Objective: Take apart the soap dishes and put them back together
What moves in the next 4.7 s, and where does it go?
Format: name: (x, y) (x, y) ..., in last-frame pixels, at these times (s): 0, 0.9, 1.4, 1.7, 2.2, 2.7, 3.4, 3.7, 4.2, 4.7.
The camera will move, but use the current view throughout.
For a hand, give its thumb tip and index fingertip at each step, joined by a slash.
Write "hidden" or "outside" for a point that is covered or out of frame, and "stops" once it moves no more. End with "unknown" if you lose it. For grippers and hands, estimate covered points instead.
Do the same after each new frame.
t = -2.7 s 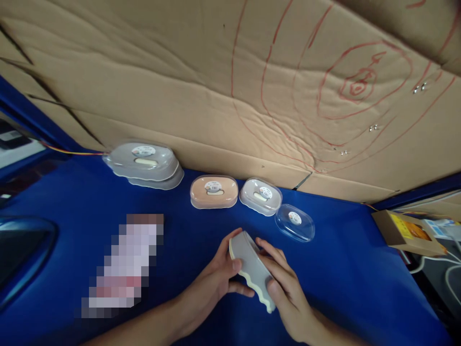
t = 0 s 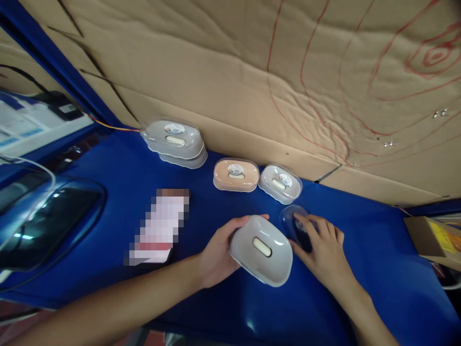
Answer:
grey slotted soap dish tray: (261, 251) (259, 250) (257, 241) (260, 248) (282, 246) (286, 267) (270, 235) (272, 248) (311, 221) (327, 205)
clear soap dish lid with sticker: (297, 224) (269, 252) (266, 240) (269, 252) (283, 262) (285, 269) (271, 233) (275, 245) (314, 215) (329, 198)
cream soap dish base: (262, 247) hidden hidden hidden (284, 231) hidden hidden hidden hidden hidden
peach slotted soap dish tray: (236, 176) (236, 176) (236, 176) (236, 176) (236, 176) (236, 176) (236, 176) (236, 176) (241, 177) (251, 248)
clear soap dish lid with sticker: (236, 171) (236, 171) (236, 171) (236, 171) (236, 171) (236, 171) (236, 171) (236, 171) (241, 171) (251, 233)
left hand: (249, 216)/(267, 217) (251, 223)/(271, 229) (256, 221)/(271, 221) (258, 233)/(272, 224) (269, 278)/(268, 231) (267, 236)/(267, 236) (267, 241)/(253, 209) (272, 252)/(264, 220) (239, 193)/(240, 168) (240, 243)/(238, 218)
right hand: (291, 236)/(296, 215) (267, 282)/(260, 258) (270, 271)/(263, 254) (270, 283)/(257, 269) (285, 273)/(302, 235) (337, 273)/(311, 223) (281, 288)/(293, 224) (285, 276)/(282, 231) (327, 233)/(325, 212) (268, 278)/(265, 245)

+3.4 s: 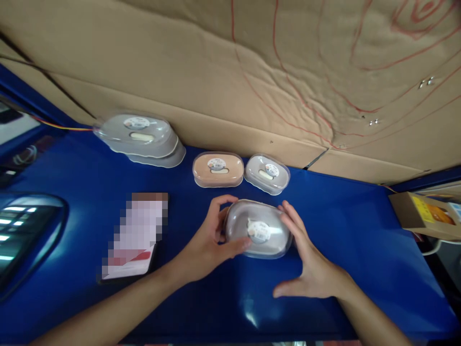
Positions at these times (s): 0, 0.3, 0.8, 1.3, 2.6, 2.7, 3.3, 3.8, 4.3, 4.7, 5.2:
grey slotted soap dish tray: (258, 231) (262, 242) (302, 209) (316, 191) stops
clear soap dish lid with sticker: (259, 229) (264, 238) (304, 202) (318, 184) stops
peach slotted soap dish tray: (218, 171) (218, 171) (224, 172) (240, 246) (243, 225) (245, 227) (243, 214) (243, 214) (243, 214) (265, 234) (245, 264)
clear soap dish lid with sticker: (218, 165) (218, 165) (223, 165) (238, 231) (221, 182) stops
cream soap dish base: hidden hidden hidden hidden (239, 284) (236, 283) (236, 290) (260, 260) (254, 290) (244, 270) (245, 260)
left hand: (253, 239)/(238, 205) (260, 249)/(252, 214) (223, 189)/(221, 162) (227, 242)/(223, 216) (233, 246)/(245, 222) (236, 251)/(247, 229) (168, 198)/(218, 201) (232, 228)/(218, 276) (249, 242)/(267, 261) (234, 219)/(262, 240) (238, 233)/(261, 233)
right hand: (273, 282)/(280, 217) (278, 267)/(271, 225) (317, 219)/(315, 199) (260, 272)/(253, 241) (253, 296)/(242, 286) (250, 303)/(239, 287) (250, 326)/(246, 299) (267, 293)/(259, 282) (277, 240)/(266, 221) (287, 254)/(277, 243) (264, 273)/(251, 268)

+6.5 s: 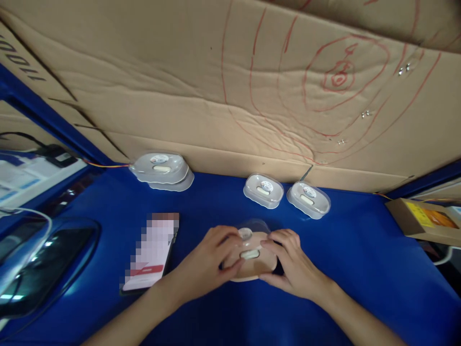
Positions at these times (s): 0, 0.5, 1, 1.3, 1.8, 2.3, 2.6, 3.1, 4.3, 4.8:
grey slotted soap dish tray: (308, 202) (308, 202) (308, 202) (308, 202) (308, 202) (289, 224) (253, 266) (240, 302) (268, 246) (259, 238)
clear soap dish lid with sticker: (309, 195) (309, 195) (309, 195) (309, 195) (309, 195) (290, 218) (256, 257) (259, 222) (280, 211) (280, 211)
cream soap dish base: hidden hidden hidden hidden hidden hidden hidden (238, 295) (257, 296) (246, 292)
peach slotted soap dish tray: (250, 260) (250, 259) (255, 268) (254, 260) (218, 199) stops
clear soap dish lid with sticker: (247, 239) (251, 253) (255, 252) (256, 249) (218, 195) stops
left hand: (237, 257)/(243, 247) (247, 287)/(254, 239) (251, 287)/(249, 236) (249, 286)/(254, 240) (215, 224)/(225, 215) (242, 250)/(245, 241) (250, 299)/(249, 228) outside/(251, 265) (232, 313)/(240, 307) unknown
right hand: (262, 274)/(261, 246) (254, 293)/(251, 271) (271, 275)/(260, 253) (274, 268)/(257, 260) (270, 256)/(262, 245) (282, 240)/(285, 221) (265, 294)/(257, 268) (276, 246)/(259, 231) (276, 272)/(267, 252) (262, 332)/(246, 280)

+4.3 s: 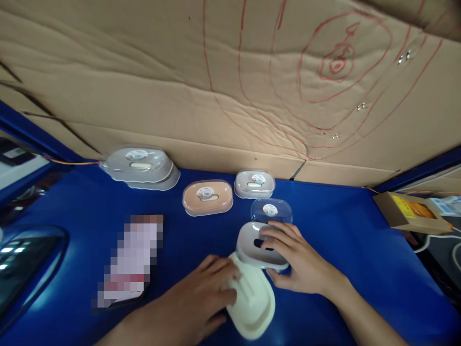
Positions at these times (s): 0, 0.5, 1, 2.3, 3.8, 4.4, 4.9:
grey slotted soap dish tray: (261, 246) (252, 239) (250, 240) (239, 266) (253, 258) (250, 254) (255, 259)
cream soap dish base: (251, 298) (239, 296) (238, 294) hidden (252, 255) (258, 233) (253, 236)
right hand: (270, 272)/(260, 252) (255, 338)/(238, 284) (260, 266)/(248, 245) (250, 309)/(241, 274) (278, 224)/(281, 210) (268, 251)/(268, 227) (271, 246)/(272, 227)

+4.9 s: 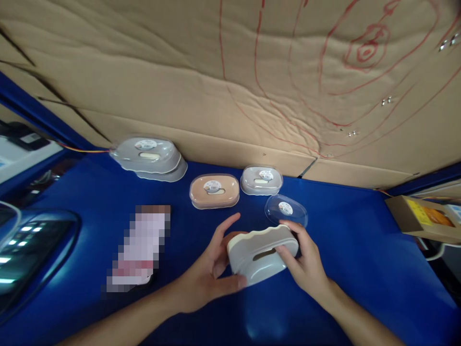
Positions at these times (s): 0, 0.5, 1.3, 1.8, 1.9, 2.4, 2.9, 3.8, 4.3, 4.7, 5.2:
grey slotted soap dish tray: (262, 256) (246, 237) (246, 248) (254, 247) (261, 235) (256, 236) (250, 230) (277, 187) stops
clear soap dish lid with sticker: (286, 210) (285, 213) (251, 246) (256, 258) (261, 241) (256, 234) (249, 227) (278, 181) stops
cream soap dish base: (259, 233) (247, 234) hidden hidden hidden hidden hidden hidden hidden hidden hidden
grey slotted soap dish tray: (261, 183) (261, 183) (261, 183) (261, 183) (261, 183) (261, 183) (268, 191) (257, 242) (242, 247) (251, 262) (268, 246)
clear soap dish lid with sticker: (263, 177) (263, 177) (263, 177) (263, 177) (263, 177) (263, 177) (270, 185) (262, 232) (275, 217) (267, 213) (269, 212)
cream soap dish base: hidden hidden hidden hidden hidden hidden hidden hidden (243, 243) (252, 259) (244, 263)
left hand: (245, 285)/(238, 217) (226, 221)/(236, 221) (235, 242)/(243, 227) (241, 276)/(242, 232) (242, 255)/(236, 219) (229, 259)/(249, 235) (239, 256)/(243, 252) (238, 222)/(245, 209) (225, 222)/(237, 235) (234, 235)/(251, 245) (234, 226)/(247, 230)
right hand: (278, 243)/(279, 225) (283, 230)/(287, 204) (256, 275)/(256, 239) (274, 257)/(267, 224) (276, 239)/(274, 215) (283, 231)/(271, 212) (271, 205)/(276, 187) (263, 256)/(270, 229) (274, 232)/(280, 212) (272, 248)/(269, 220) (272, 277)/(273, 236)

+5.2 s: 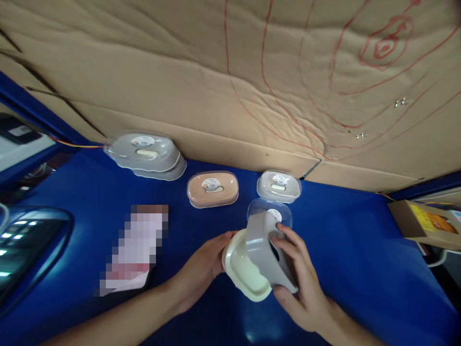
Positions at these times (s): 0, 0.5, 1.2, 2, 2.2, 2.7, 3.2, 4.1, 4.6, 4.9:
grey slotted soap dish tray: (269, 252) (257, 261) (258, 258) (250, 265) (237, 252) (229, 232) (244, 248) (250, 254) (254, 257) (255, 257)
clear soap dish lid with sticker: (270, 214) (270, 214) (270, 214) (270, 214) (270, 214) (279, 222) (250, 252) (259, 256) (261, 261) (261, 265)
cream soap dish base: (243, 269) (196, 270) (190, 274) (227, 253) (237, 248) (229, 230) hidden hidden hidden hidden
left hand: (234, 230)/(248, 234) (217, 225)/(216, 215) (213, 245)/(214, 219) (245, 249)/(246, 228) (227, 235)/(233, 223) (217, 218)/(222, 212) (237, 239)/(240, 227) (235, 247)/(245, 230) (229, 239)/(250, 234) (243, 277)/(251, 236)
right hand: (273, 285)/(275, 242) (269, 284)/(256, 257) (254, 299)/(249, 263) (244, 299)/(243, 265) (261, 283)/(257, 238) (279, 235)/(284, 216) (250, 279)/(251, 252) (250, 291)/(252, 255) (252, 297)/(250, 266) (257, 287)/(245, 276)

